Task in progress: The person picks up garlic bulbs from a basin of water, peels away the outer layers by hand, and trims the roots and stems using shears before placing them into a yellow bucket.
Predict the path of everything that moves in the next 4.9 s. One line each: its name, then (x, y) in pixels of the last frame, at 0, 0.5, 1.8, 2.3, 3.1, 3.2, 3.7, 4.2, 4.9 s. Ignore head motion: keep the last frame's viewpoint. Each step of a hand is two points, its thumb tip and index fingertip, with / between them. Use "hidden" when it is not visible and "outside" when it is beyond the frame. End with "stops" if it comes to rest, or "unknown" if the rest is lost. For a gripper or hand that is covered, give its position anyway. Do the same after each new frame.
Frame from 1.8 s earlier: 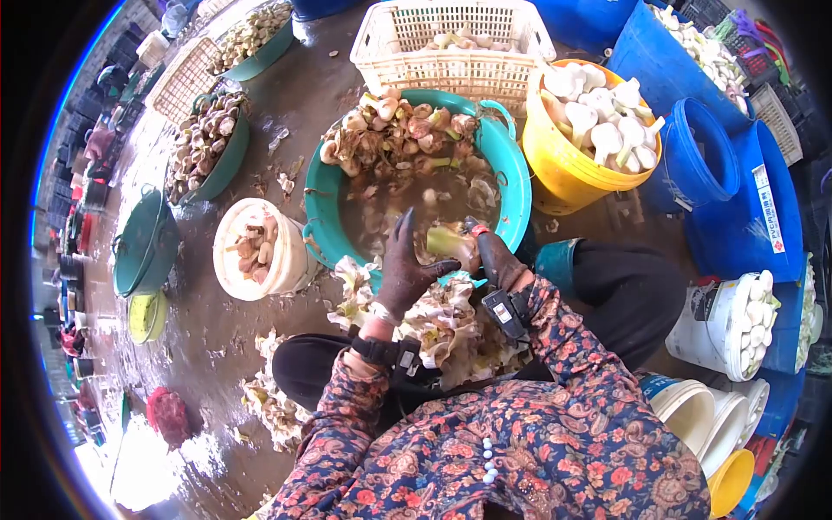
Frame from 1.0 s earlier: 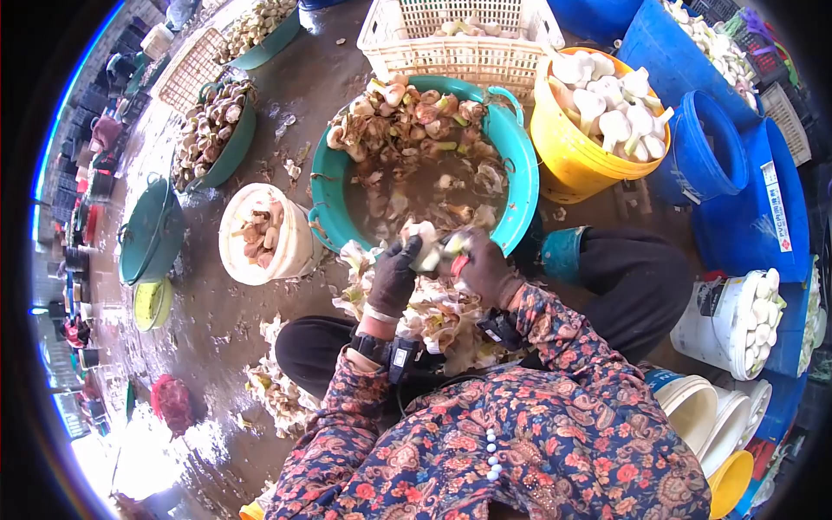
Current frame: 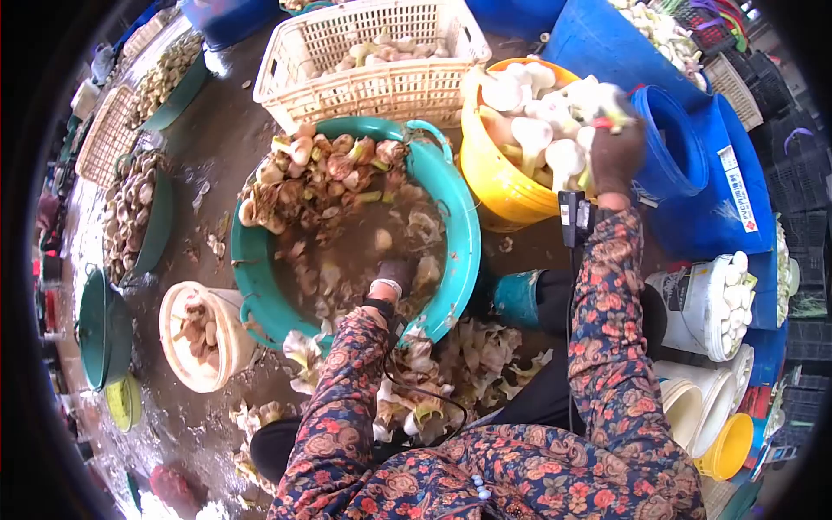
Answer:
small garlic bulb: hidden (384, 301) (398, 344) (419, 303) (433, 298) (433, 305) (439, 313) (430, 333) (445, 344)
garlic bulb with green stem: hidden hidden (385, 252) (385, 252) (385, 252) (385, 252) (405, 287) (401, 329) (395, 340)
left hand: (408, 278)/(411, 262) (370, 292)/(379, 280) (388, 355)/(385, 333) (406, 400)/(405, 385) (383, 312)/(366, 300) (381, 275)/(367, 254) (417, 299)/(402, 270) (415, 336)/(396, 307) (405, 352)/(395, 331)
right hand: (603, 111)/(622, 106) (398, 303)/(417, 299) (408, 368)/(389, 335) (431, 302)/(417, 293) (444, 273)/(430, 282) (445, 273)/(430, 281) (425, 280)/(432, 291) (411, 303)/(414, 300) (418, 319)/(428, 315)

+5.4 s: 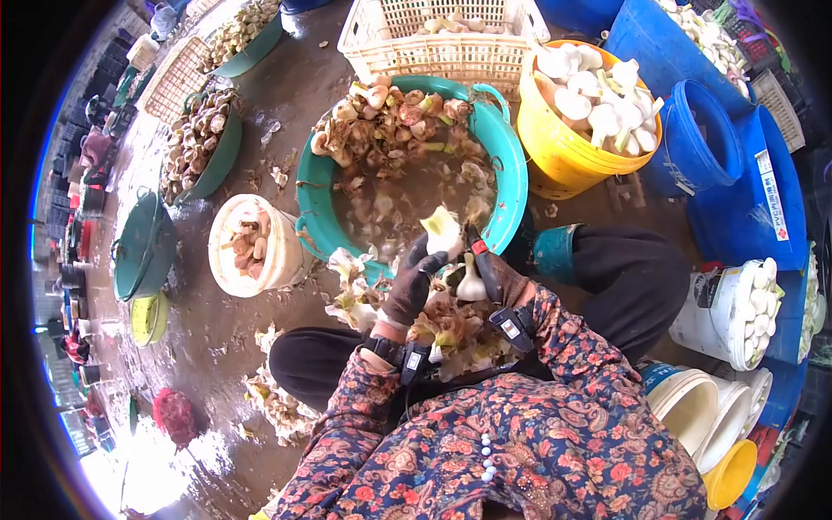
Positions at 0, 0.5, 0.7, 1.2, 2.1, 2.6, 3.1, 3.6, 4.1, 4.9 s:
small garlic bulb: (471, 285) (475, 283) (473, 282) (472, 280) (478, 265) (473, 256) (463, 268) (457, 275) (461, 275) hidden
garlic bulb with green stem: (443, 234) (439, 255) (439, 251) (434, 262) (439, 255) (444, 238) (431, 238) (428, 241) (431, 242) hidden
left hand: (440, 258)/(444, 239) (434, 256)/(431, 246) (425, 265)/(417, 241) (426, 261)/(428, 256) (405, 262)/(406, 251) (406, 255)/(416, 260) (431, 255)/(418, 250) (435, 253)/(421, 245) (406, 249)/(402, 254) (427, 156)/(411, 139)
right hand: (463, 247)/(453, 244) (448, 269)/(448, 246) (451, 270)/(444, 249) (445, 262)/(440, 245) (465, 237)/(454, 231) (453, 255)/(444, 235) (455, 235)/(452, 238) (448, 240)/(453, 242) (452, 251)/(452, 249) (499, 21)/(467, 32)

